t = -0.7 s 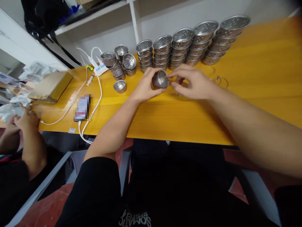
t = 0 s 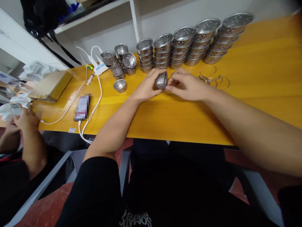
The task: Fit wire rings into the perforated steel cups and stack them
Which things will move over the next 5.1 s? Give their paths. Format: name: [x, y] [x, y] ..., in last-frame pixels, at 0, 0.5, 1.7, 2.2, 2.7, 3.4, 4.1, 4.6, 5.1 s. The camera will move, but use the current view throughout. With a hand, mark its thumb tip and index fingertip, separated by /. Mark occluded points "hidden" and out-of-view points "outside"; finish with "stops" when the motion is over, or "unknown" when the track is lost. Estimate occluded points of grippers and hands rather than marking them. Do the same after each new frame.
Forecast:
perforated steel cup: [161, 81] [163, 83] [158, 84] [156, 87] stops
perforated steel cup: [120, 86] [120, 86] [120, 86] [127, 79] [134, 72] [163, 77] [165, 79] [150, 72] [156, 78]
left hand: [163, 91]/[167, 73] [163, 91]/[170, 75] [162, 92]/[158, 79] [137, 87]/[124, 71] [145, 84]/[138, 64] [167, 88]/[169, 66] [166, 87]/[173, 68] [155, 77]/[148, 60] [160, 87]/[155, 70]
right hand: [165, 90]/[166, 89] [165, 88]/[172, 87] [177, 84]/[182, 83] [179, 87]/[176, 85] unknown

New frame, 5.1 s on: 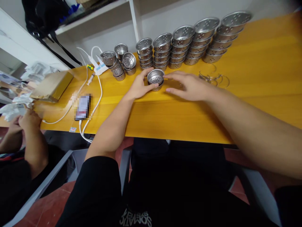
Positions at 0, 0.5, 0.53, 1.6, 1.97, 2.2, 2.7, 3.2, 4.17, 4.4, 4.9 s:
perforated steel cup: [129, 61] [129, 61] [129, 61] [129, 62] [129, 62] [128, 53] [170, 61] [167, 76] [164, 78] [161, 77] [149, 70]
left hand: [160, 86]/[155, 70] [161, 87]/[156, 73] [161, 88]/[156, 72] [141, 75]/[136, 72] [141, 73]/[137, 71] [142, 67]/[137, 63] [169, 86]/[174, 78] [171, 87]/[171, 63] [170, 90]/[171, 68] [166, 86]/[166, 66] [155, 74]/[146, 59]
right hand: [166, 91]/[159, 78] [164, 93]/[158, 79] [164, 93]/[158, 79] [169, 90]/[165, 77] [169, 90]/[165, 77] [169, 89]/[165, 76] [171, 80]/[167, 71] [168, 89]/[163, 73] [170, 86]/[174, 82] [169, 83]/[173, 81] [175, 88]/[182, 83]

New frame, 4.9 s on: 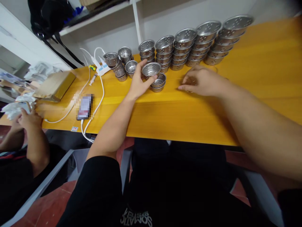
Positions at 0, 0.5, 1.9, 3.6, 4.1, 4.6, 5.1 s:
perforated steel cup: [151, 71] [158, 75] [160, 76] stops
perforated steel cup: [131, 67] [131, 67] [132, 66] hidden [166, 65] [166, 72] [168, 76]
left hand: [157, 75]/[148, 60] [160, 83]/[155, 66] [140, 72]/[135, 65] unknown
right hand: [177, 89]/[183, 85] [169, 92]/[165, 76] [170, 92]/[166, 74] [171, 91]/[167, 75] [175, 84]/[173, 58] [170, 90]/[164, 80] [172, 80]/[177, 80]

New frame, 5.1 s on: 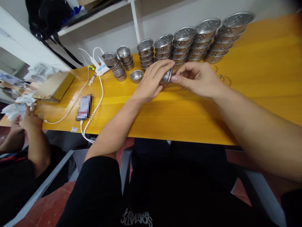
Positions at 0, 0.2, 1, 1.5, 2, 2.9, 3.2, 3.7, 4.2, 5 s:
perforated steel cup: [167, 76] [168, 76] [151, 66] [158, 70] stops
perforated steel cup: [137, 77] [137, 77] [137, 77] [137, 77] [137, 77] [139, 76] [135, 58] [168, 74] [167, 74] [165, 71]
left hand: [162, 86]/[176, 65] [163, 87]/[178, 67] [156, 72]/[148, 58] [159, 79]/[155, 68] [161, 80]/[156, 70] [142, 81]/[136, 69] [145, 66]/[129, 48] [168, 84]/[174, 60] [166, 82]/[174, 61] [164, 81]/[169, 59]
right hand: [171, 79]/[176, 79] [172, 81]/[177, 80] [180, 85]/[185, 82] [169, 89]/[163, 68] [168, 87]/[162, 71] [173, 84]/[168, 66] [176, 79]/[171, 60] [168, 89]/[166, 85] [175, 76]/[178, 79] [179, 71]/[187, 70]

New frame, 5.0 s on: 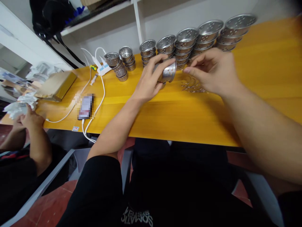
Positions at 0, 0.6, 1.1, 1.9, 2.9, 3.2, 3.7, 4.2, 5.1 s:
perforated steel cup: [168, 71] [151, 60] [160, 62] [160, 65] stops
perforated steel cup: [112, 59] [112, 59] [112, 59] [112, 59] [109, 56] [109, 56] [161, 57] [165, 69] [162, 67]
left hand: [165, 81]/[171, 59] [152, 71]/[137, 50] [159, 73]/[147, 50] [159, 73]/[153, 53] unknown
right hand: [181, 71]/[189, 71] [175, 84]/[177, 68] [166, 90]/[169, 57] [167, 87]/[165, 61] [175, 86]/[175, 58] [174, 86]/[174, 60] [172, 85]/[175, 51] [172, 87]/[162, 75] [186, 72]/[180, 66]

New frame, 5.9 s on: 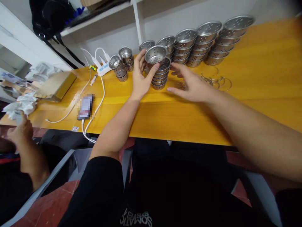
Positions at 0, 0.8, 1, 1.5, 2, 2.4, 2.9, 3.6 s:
perforated steel cup: [155, 55] [161, 59] [161, 59] [161, 60] [161, 60] [172, 59] [156, 60] [155, 59]
left hand: [157, 67]/[146, 48] [161, 69]/[156, 51] [162, 68]/[157, 50] [138, 64]/[131, 53] unknown
right hand: [167, 92]/[168, 61] [166, 92]/[167, 58] [166, 89]/[167, 57] [169, 91]/[173, 56] [171, 91]/[174, 56] [169, 85]/[178, 47] [162, 90]/[171, 55] [152, 89]/[156, 60]

